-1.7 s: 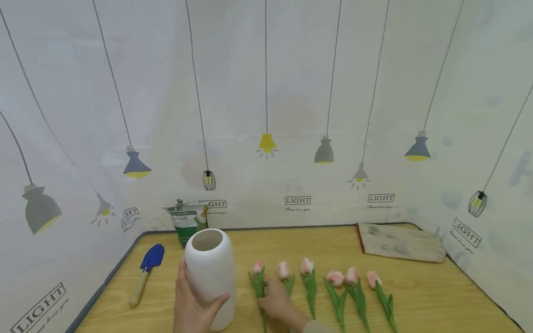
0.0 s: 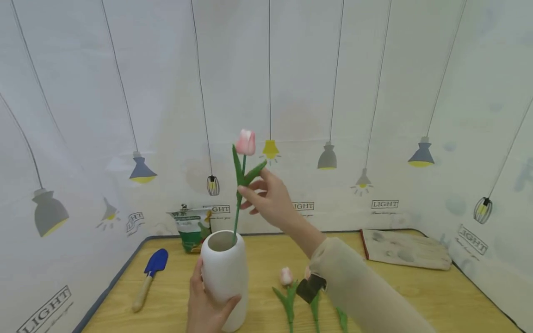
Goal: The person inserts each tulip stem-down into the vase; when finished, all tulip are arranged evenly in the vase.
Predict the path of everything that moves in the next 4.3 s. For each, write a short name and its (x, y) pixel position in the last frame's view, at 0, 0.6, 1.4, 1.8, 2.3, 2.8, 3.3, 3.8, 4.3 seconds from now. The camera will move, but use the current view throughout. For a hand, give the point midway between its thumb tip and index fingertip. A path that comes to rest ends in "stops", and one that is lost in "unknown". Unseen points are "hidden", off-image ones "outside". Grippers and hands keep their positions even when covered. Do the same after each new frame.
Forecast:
pink tulip: (246, 144) (226, 210) (216, 207) stops
pink tulip: (286, 277) (286, 277) (286, 277) (287, 276) (279, 239) (288, 115) (260, 136) (221, 219) (199, 230)
right hand: (243, 184) (236, 236) (293, 285) (290, 301) (285, 265) (276, 160) (252, 177) (235, 239) (253, 235)

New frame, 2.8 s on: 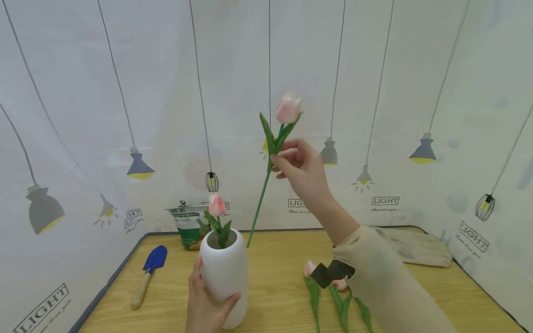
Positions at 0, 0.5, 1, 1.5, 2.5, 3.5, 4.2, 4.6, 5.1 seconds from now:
pink tulip: (288, 110) (260, 132) (220, 216) (196, 227) stops
pink tulip: (310, 269) (310, 269) (310, 269) (310, 269) (309, 269) (286, 107) (256, 131) (222, 198) (221, 213)
right hand: (275, 157) (251, 175) (234, 237) (253, 233) (314, 295) (270, 160) (249, 177) (232, 229) (255, 233)

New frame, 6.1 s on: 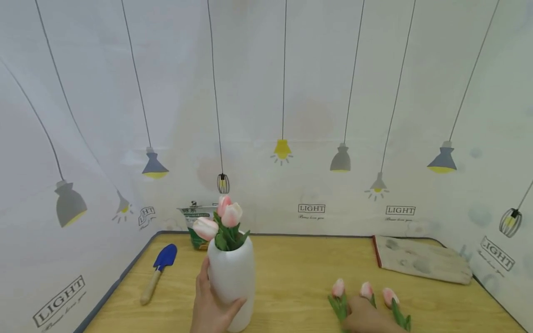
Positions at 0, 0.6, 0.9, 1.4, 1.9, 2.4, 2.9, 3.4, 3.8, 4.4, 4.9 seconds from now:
pink tulip: (338, 289) (319, 200) (317, 125) (315, 106) (257, 180) (240, 217) (235, 229) stops
pink tulip: (366, 290) (366, 290) (366, 290) (366, 290) (366, 290) (366, 290) (366, 290) (366, 290) (362, 286) (326, 137) (282, 107)
right hand: (345, 317) (316, 235) (296, 176) (279, 158) (245, 217) (237, 235) (262, 236) unknown

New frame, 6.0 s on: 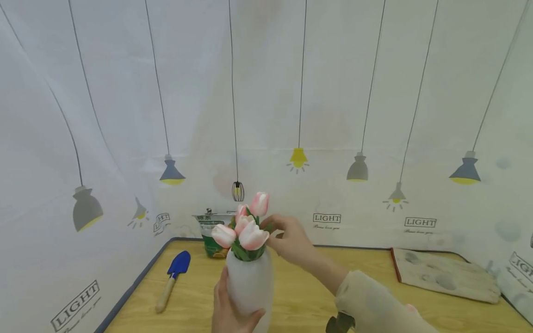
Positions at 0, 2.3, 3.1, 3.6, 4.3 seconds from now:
pink tulip: (259, 204) (261, 217) stops
pink tulip: (411, 309) (394, 283) (358, 109) (337, 110) hidden
right hand: (262, 231) (395, 307) (321, 159) (306, 159) unknown

